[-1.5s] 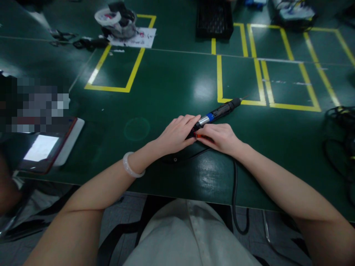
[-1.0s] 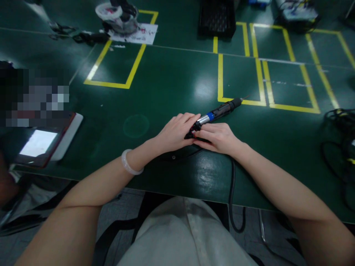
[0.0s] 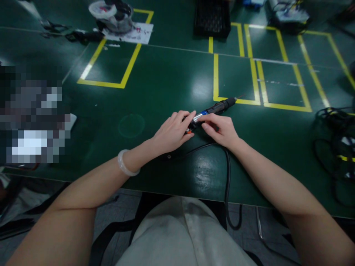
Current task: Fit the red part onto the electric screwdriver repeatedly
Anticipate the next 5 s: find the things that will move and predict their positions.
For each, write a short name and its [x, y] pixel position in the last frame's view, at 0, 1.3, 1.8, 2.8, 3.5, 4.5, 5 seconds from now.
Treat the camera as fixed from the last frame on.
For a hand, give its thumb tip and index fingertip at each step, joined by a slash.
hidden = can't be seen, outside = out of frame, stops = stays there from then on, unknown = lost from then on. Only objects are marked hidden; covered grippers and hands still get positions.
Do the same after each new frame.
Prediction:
black and blue corded electric screwdriver: [201, 116] [105, 59] [107, 62] [200, 118] [203, 122] [200, 119] [201, 120]
small red switch part: hidden [111, 70] [111, 71] [189, 131] [195, 132] [188, 134] hidden
left hand: [191, 134]/[196, 113] [156, 88]/[135, 76] [121, 67]/[102, 66] [194, 131]/[192, 116] [194, 137]/[196, 116] stops
right hand: [202, 126]/[197, 123] [206, 115]/[202, 115] [205, 116]/[201, 116] [192, 139]/[192, 131] [194, 134]/[198, 134] [191, 140]/[190, 140] [192, 142]/[192, 140]

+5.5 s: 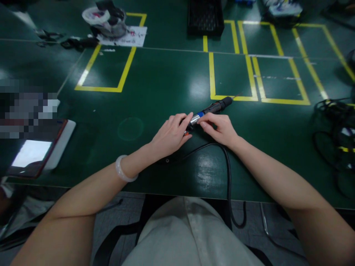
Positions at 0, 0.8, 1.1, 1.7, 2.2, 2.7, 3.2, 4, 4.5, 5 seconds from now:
black and blue corded electric screwdriver: [197, 117] [118, 72] [106, 66] [108, 67] [139, 83] [190, 112] [199, 118] [198, 117] [198, 117] [195, 116]
small red switch part: hidden hidden [110, 76] [110, 75] [137, 90] [183, 122] [191, 129] [187, 131] [188, 136] [184, 130]
left hand: [189, 135]/[192, 115] [127, 82]/[113, 74] [117, 75]/[99, 66] [115, 74]/[103, 70] [142, 90]/[137, 87] [186, 123]/[185, 111] [190, 135]/[193, 114] [189, 137]/[192, 114] [192, 135]/[193, 115] [188, 133]/[192, 112]
right hand: [200, 124]/[199, 127] [201, 120]/[200, 125] [201, 120]/[200, 125] [200, 120]/[199, 125] [200, 119]/[200, 126] [195, 129]/[196, 128] [191, 130]/[194, 129] [189, 138]/[189, 138] [191, 141]/[188, 137] [202, 119]/[199, 124]

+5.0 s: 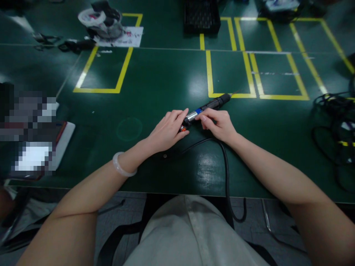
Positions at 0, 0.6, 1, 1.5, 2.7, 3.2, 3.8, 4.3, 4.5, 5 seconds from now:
black and blue corded electric screwdriver: [194, 115] [142, 83] [108, 69] [102, 66] [191, 113] [196, 117] [195, 116] [195, 116] stops
small red switch part: [183, 129] [139, 96] [112, 80] [110, 77] [183, 127] [188, 129] [189, 132] [187, 135] [188, 136] hidden
left hand: [187, 132]/[190, 110] [148, 97]/[137, 84] [121, 80]/[100, 72] [152, 87]/[133, 81] [185, 126]/[186, 111] [189, 135]/[191, 114] [188, 137]/[190, 112] [191, 139]/[189, 112] [193, 138]/[190, 112] [190, 137]/[192, 113]
right hand: [200, 117]/[198, 122] [203, 112]/[198, 117] [202, 112]/[198, 118] [200, 113]/[197, 119] [189, 132]/[185, 124] [188, 132]/[192, 130] [188, 136]/[189, 135] [188, 140]/[190, 138] [189, 140]/[192, 141] [205, 108]/[204, 121]

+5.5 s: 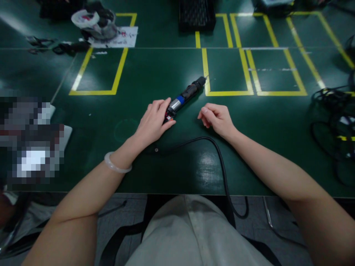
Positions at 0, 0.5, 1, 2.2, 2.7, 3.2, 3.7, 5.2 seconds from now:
black and blue corded electric screwdriver: [177, 103] [123, 78] [95, 68] [150, 92] [185, 103] [191, 108] [191, 109] [166, 97]
small red switch part: hidden hidden hidden [147, 102] [182, 116] [188, 119] [187, 127] hidden
left hand: [173, 122]/[171, 99] [136, 90]/[119, 79] [111, 73]/[89, 73] [154, 104]/[148, 94] [181, 118]/[181, 102] [186, 129]/[186, 105] [184, 129]/[187, 105] [166, 114]/[161, 94]
right hand: [201, 107]/[201, 120] [201, 107]/[200, 120] [199, 108]/[199, 120] [196, 110]/[197, 121] [191, 122]/[189, 116] [188, 121]/[192, 120] [188, 129]/[188, 128] [196, 115]/[196, 123]

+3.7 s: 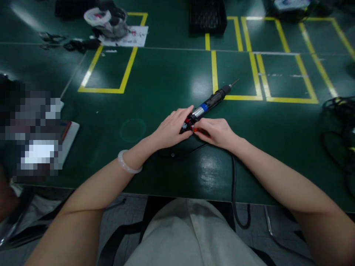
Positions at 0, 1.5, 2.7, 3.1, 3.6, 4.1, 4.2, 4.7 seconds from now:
black and blue corded electric screwdriver: [200, 112] [174, 98] [106, 68] [110, 71] [157, 92] [199, 111] stops
small red switch part: [194, 129] hidden [113, 79] [111, 77] [155, 100] [195, 122] [195, 124] [199, 121]
left hand: [191, 132]/[195, 107] [173, 115]/[170, 95] [125, 78]/[101, 72] [119, 79]/[110, 77] [160, 103]/[154, 94] [193, 125]/[194, 109] [193, 127]/[196, 110] [194, 131]/[196, 110]
right hand: [196, 132]/[195, 131] [205, 119]/[204, 126] [203, 120]/[203, 127] [202, 120]/[202, 127] [201, 121]/[205, 128] [198, 127]/[196, 121] [197, 129]/[196, 125] [199, 120]/[203, 120]

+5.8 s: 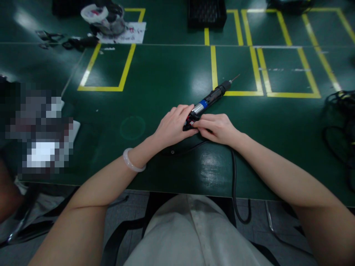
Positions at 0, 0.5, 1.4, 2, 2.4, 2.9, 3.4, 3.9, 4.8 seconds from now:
black and blue corded electric screwdriver: [199, 108] [199, 108] [163, 84] [108, 64] [109, 63] [114, 69] [162, 92] [202, 106] [202, 107]
small red switch part: hidden [193, 124] [162, 97] [114, 74] [116, 74] [113, 75] [158, 100] [197, 116] [198, 121]
left hand: [196, 129]/[195, 107] [194, 127]/[194, 107] [166, 101]/[159, 84] [121, 76]/[105, 67] [124, 77]/[102, 64] [122, 74]/[112, 75] [163, 103]/[158, 92] [196, 121]/[198, 105] [195, 128]/[197, 106]
right hand: [199, 128]/[192, 128] [203, 121]/[197, 120] [206, 116]/[201, 115] [205, 116]/[200, 115] [205, 115]/[200, 114] [204, 116]/[200, 115] [204, 116]/[199, 114] [198, 121]/[197, 116] [197, 125]/[198, 122]

